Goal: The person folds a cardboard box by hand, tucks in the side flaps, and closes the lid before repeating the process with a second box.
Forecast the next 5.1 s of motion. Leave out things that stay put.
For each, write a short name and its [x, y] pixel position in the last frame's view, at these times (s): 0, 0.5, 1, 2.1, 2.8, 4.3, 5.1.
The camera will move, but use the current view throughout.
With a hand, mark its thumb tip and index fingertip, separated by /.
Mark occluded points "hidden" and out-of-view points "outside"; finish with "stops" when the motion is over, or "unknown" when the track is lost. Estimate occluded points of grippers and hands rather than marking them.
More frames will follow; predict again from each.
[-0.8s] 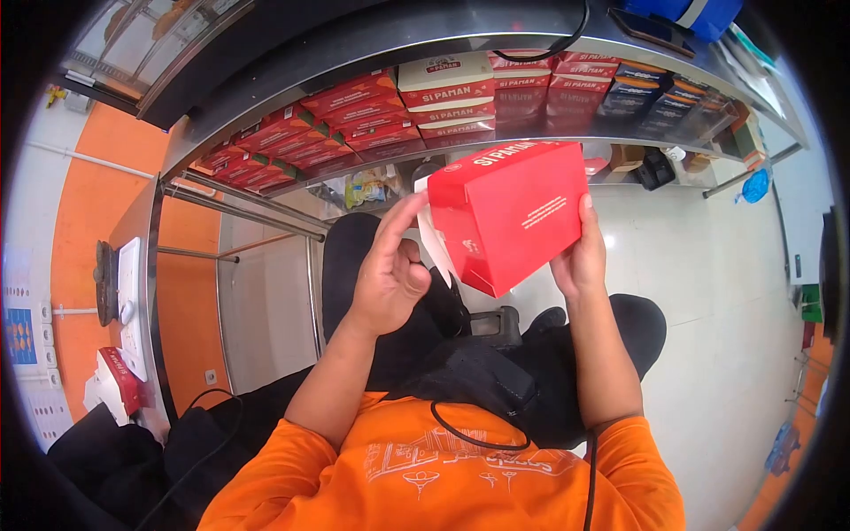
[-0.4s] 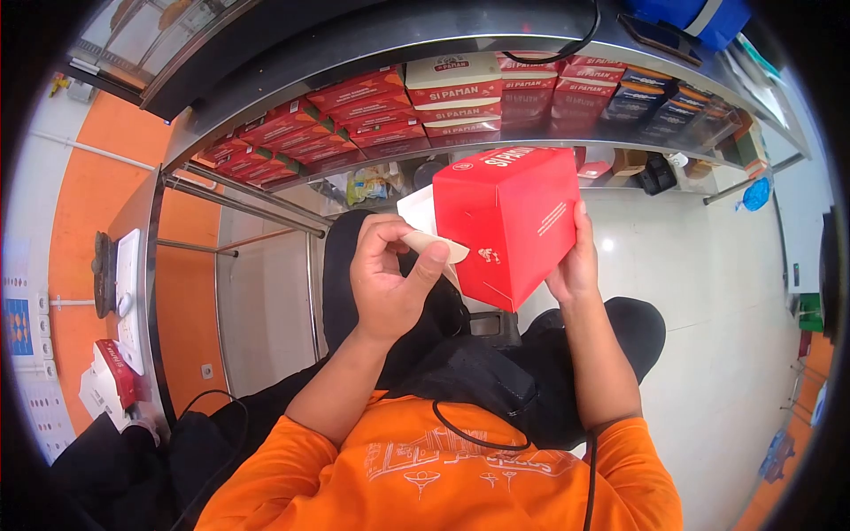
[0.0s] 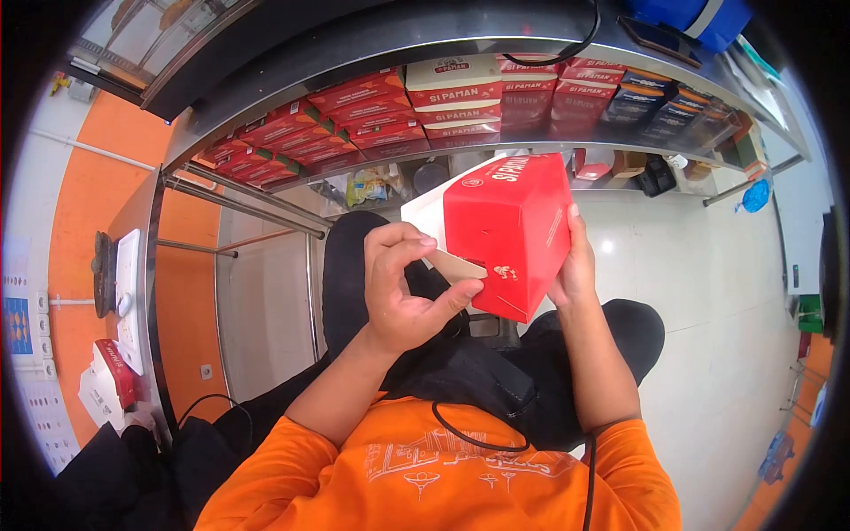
red and cream cardboard food box: [499, 234] [503, 229] [496, 224] [452, 233] [453, 255] [461, 258] [457, 246]
left hand: [477, 286]/[432, 240] [476, 283]/[463, 229] [481, 292]/[422, 210] [361, 241]/[406, 203] [429, 247]/[405, 206] [459, 258]/[413, 195] [442, 240]/[405, 191]
right hand: [576, 204]/[541, 196] [578, 204]/[545, 196] [575, 209]/[543, 193] [491, 295]/[525, 241] [483, 326]/[469, 264] [479, 327]/[473, 232] [467, 330]/[454, 254]

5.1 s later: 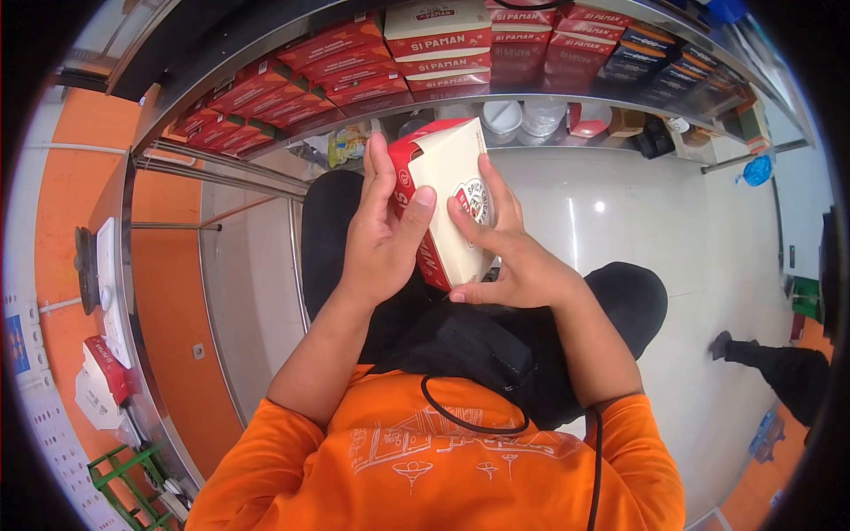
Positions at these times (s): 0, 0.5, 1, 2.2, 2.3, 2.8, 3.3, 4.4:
red and cream cardboard food box: [442, 203] [437, 200] [438, 195] [484, 225] [491, 223] [442, 168] [470, 150] [544, 56]
left hand: [425, 196]/[382, 143] [403, 193]/[383, 147] [417, 197]/[358, 145] [465, 246]/[451, 175] [461, 249]/[453, 186] [407, 181]/[414, 165] [450, 180]/[452, 162] [219, 325]/[210, 313]
right hand: [457, 299]/[440, 212] [451, 300]/[429, 226] [450, 294]/[425, 235] [520, 214]/[518, 187] [537, 197]/[534, 173] [508, 202]/[528, 155] [515, 182]/[521, 165] [559, 78]/[562, 76]

